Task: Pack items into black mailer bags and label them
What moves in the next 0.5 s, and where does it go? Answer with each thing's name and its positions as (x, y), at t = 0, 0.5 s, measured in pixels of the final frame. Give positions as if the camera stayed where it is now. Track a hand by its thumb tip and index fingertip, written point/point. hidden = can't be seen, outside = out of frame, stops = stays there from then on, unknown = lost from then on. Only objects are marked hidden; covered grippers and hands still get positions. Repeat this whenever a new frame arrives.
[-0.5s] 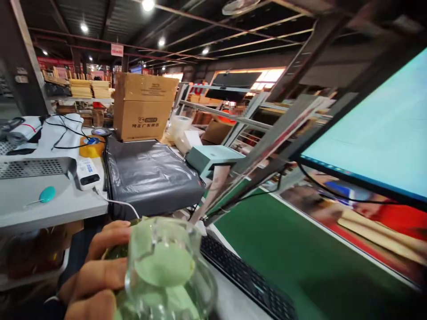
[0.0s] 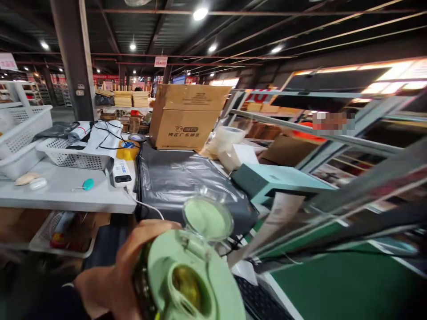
green flip-lid water bottle: (187, 280) (201, 285)
left hand: outside/(162, 236) outside/(190, 244)

